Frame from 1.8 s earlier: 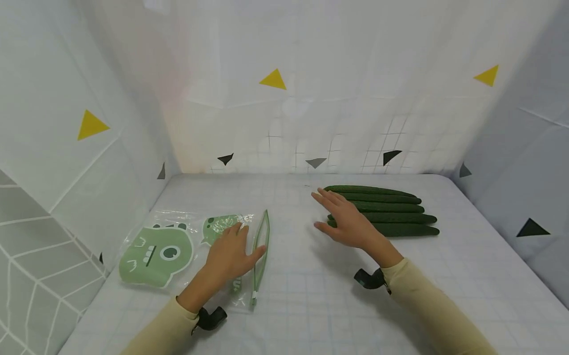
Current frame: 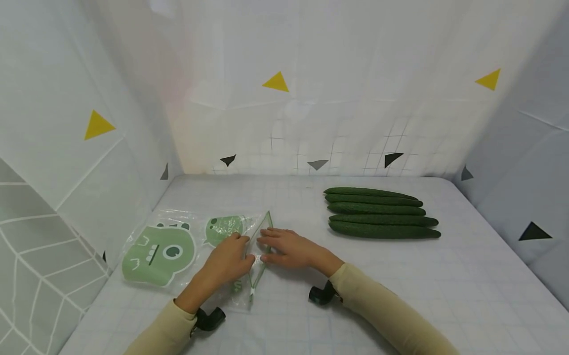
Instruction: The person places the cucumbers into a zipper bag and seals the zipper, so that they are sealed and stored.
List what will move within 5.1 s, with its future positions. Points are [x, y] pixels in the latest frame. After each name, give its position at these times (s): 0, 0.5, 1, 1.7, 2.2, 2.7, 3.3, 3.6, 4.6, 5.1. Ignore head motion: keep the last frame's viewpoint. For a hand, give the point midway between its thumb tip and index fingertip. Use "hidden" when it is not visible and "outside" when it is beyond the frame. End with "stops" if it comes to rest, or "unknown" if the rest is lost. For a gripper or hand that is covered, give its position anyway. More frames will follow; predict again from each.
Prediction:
left hand: [255, 248] [257, 240] [247, 249] [244, 237] [241, 238] [236, 233] [241, 234] stops

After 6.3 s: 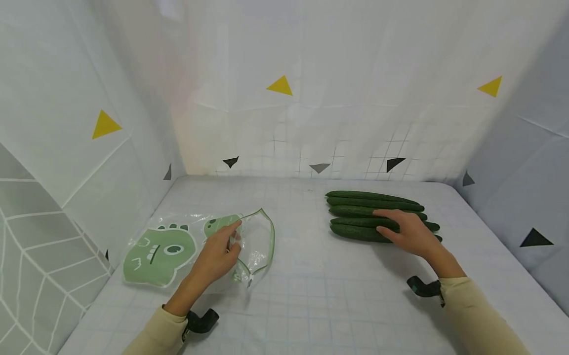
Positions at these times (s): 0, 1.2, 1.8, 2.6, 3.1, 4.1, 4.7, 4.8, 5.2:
long green cucumber: [384, 235] [386, 235] [386, 238] [366, 233] [344, 227] [304, 229] [298, 230] [296, 230] [287, 230]
right hand: [382, 222] [421, 231] [420, 243] [402, 235] [379, 228] [340, 229] [331, 230] [328, 230] [316, 231]

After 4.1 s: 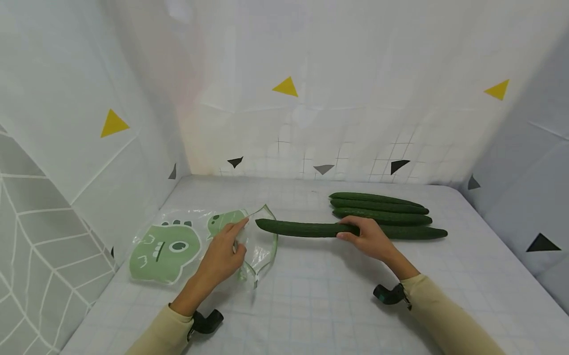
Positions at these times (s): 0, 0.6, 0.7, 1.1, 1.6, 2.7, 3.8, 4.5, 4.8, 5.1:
long green cucumber: [308, 230] [302, 230] [299, 230] [290, 231] [282, 231] [261, 233] [265, 231] [249, 227] [247, 226] [245, 226]
right hand: [343, 230] [335, 231] [331, 232] [320, 232] [312, 233] [292, 234] [304, 243] [286, 240] [284, 239] [280, 236]

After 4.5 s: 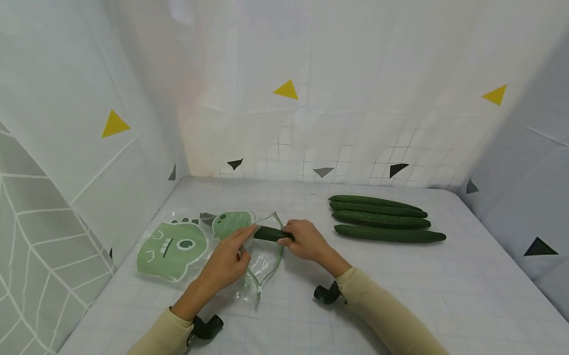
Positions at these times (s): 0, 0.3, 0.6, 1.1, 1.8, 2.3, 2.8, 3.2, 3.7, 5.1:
long green cucumber: [249, 229] [247, 228] [245, 227] [239, 224] [234, 224] [237, 224] stops
right hand: [286, 242] [283, 241] [279, 238] [275, 238] [270, 238] [283, 238] [286, 237] [283, 235] [284, 232] [334, 224]

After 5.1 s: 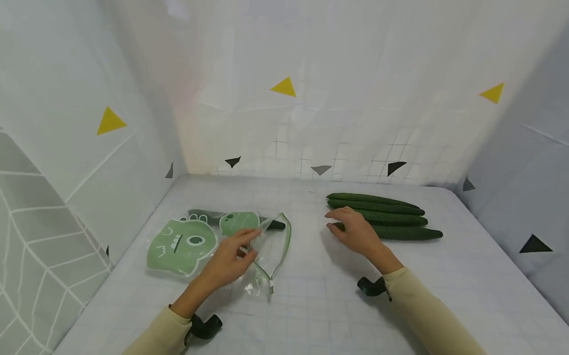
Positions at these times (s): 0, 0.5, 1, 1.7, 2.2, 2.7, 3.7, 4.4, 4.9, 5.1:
long green cucumber: [388, 233] [388, 233] [388, 233] [385, 232] [386, 231] [384, 231] [349, 225] [324, 232] [309, 233] [304, 234]
right hand: [332, 223] [383, 222] [407, 221] [418, 234] [419, 234] [418, 232] [384, 227] [363, 232] [346, 233] [341, 234]

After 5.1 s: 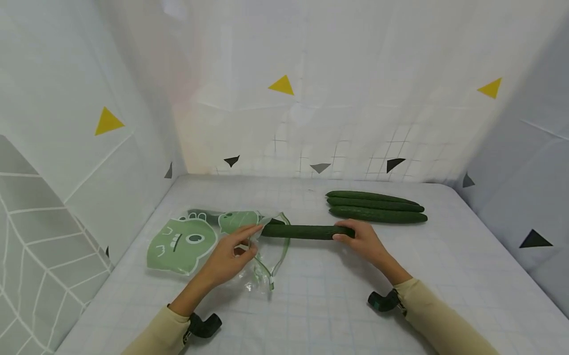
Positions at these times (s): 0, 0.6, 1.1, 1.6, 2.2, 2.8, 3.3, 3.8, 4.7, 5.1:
long green cucumber: [303, 232] [289, 232] [273, 232] [265, 234] [275, 238] [272, 237] [263, 233] [253, 231] [242, 229] [239, 229]
right hand: [340, 231] [324, 232] [307, 233] [299, 236] [312, 246] [305, 242] [296, 240] [287, 236] [276, 233] [272, 233]

